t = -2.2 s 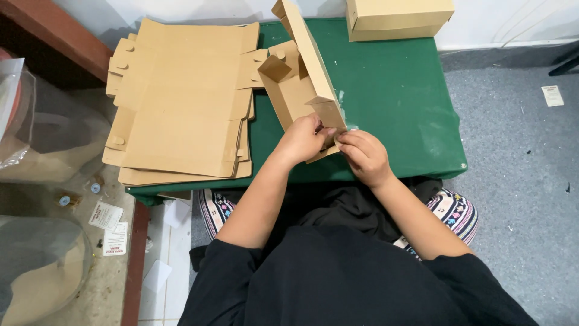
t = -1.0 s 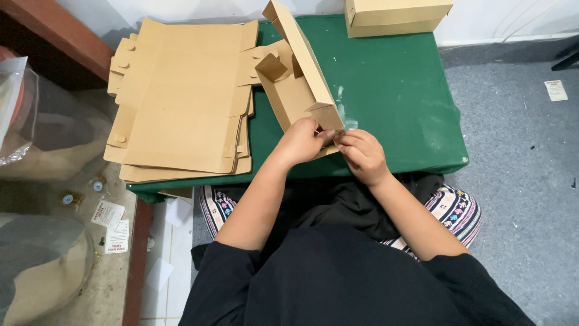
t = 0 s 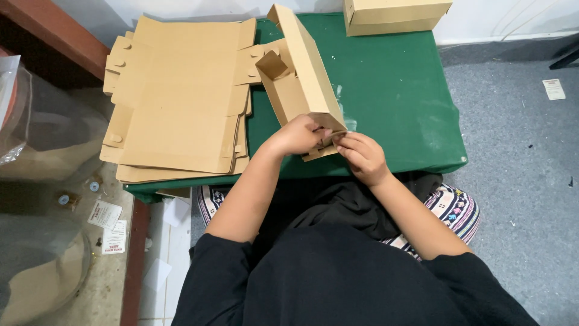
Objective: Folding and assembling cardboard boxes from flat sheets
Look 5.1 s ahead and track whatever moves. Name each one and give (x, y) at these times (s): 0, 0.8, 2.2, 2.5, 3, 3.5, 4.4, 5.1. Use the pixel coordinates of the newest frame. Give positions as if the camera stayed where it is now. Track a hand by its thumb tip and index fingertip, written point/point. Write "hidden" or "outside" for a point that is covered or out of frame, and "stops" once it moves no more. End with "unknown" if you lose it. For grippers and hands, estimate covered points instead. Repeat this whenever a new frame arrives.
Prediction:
open brown cardboard box: (304, 83) (328, 81) (331, 83) (333, 82) (333, 82) (334, 83) (335, 86) (334, 90)
left hand: (332, 132)/(328, 138) (335, 144)/(335, 132) (331, 138)/(331, 137) (331, 139)/(330, 139) (335, 136)/(335, 134) (335, 135)/(332, 136) (333, 136)/(326, 140) (317, 165)/(314, 150)
right hand: (337, 145)/(336, 149) (335, 147)/(337, 148) (341, 146)/(339, 149) (337, 147)/(336, 146) (346, 141)/(339, 145) (343, 139)/(342, 138) (337, 136)/(340, 141) (336, 136)/(338, 140)

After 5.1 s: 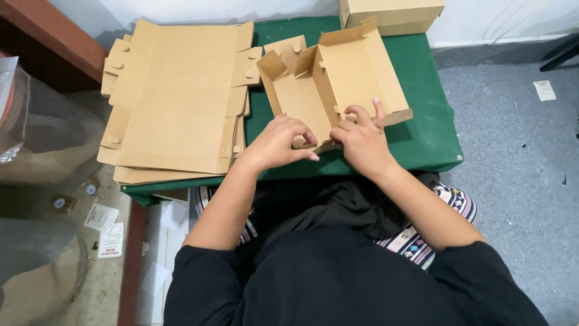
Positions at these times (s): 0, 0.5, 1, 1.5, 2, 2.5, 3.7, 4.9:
left hand: (315, 159)/(312, 145) (308, 152)/(308, 141) (300, 154)/(301, 142) (301, 151)/(302, 147) (320, 150)/(318, 123) (363, 139)/(365, 135) (361, 128)/(365, 115) (359, 131)/(361, 122)
right hand: (333, 131)/(335, 136) (375, 128)/(396, 101) (379, 131)/(388, 128) (384, 130)/(392, 129) (403, 117)/(422, 104) (393, 114)/(389, 114) (374, 129)/(392, 120) (367, 123)/(391, 122)

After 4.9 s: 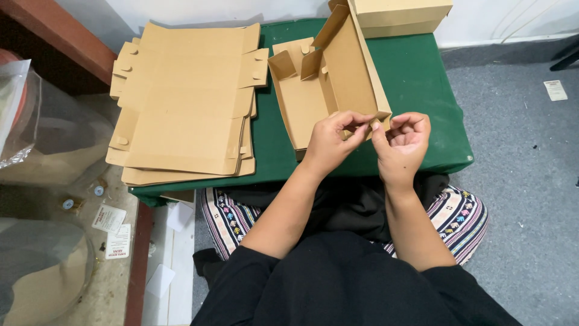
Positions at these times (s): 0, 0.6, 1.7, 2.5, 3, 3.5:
left hand: (367, 128)/(369, 120) (366, 129)/(366, 123) (361, 120)/(366, 113) (368, 122)/(371, 117) (366, 114)/(368, 114) (366, 112)/(368, 115)
right hand: (375, 121)/(399, 120) (374, 121)/(399, 120) (370, 125)/(395, 118) (372, 125)/(392, 117) (364, 132)/(385, 85) (368, 106)/(377, 101)

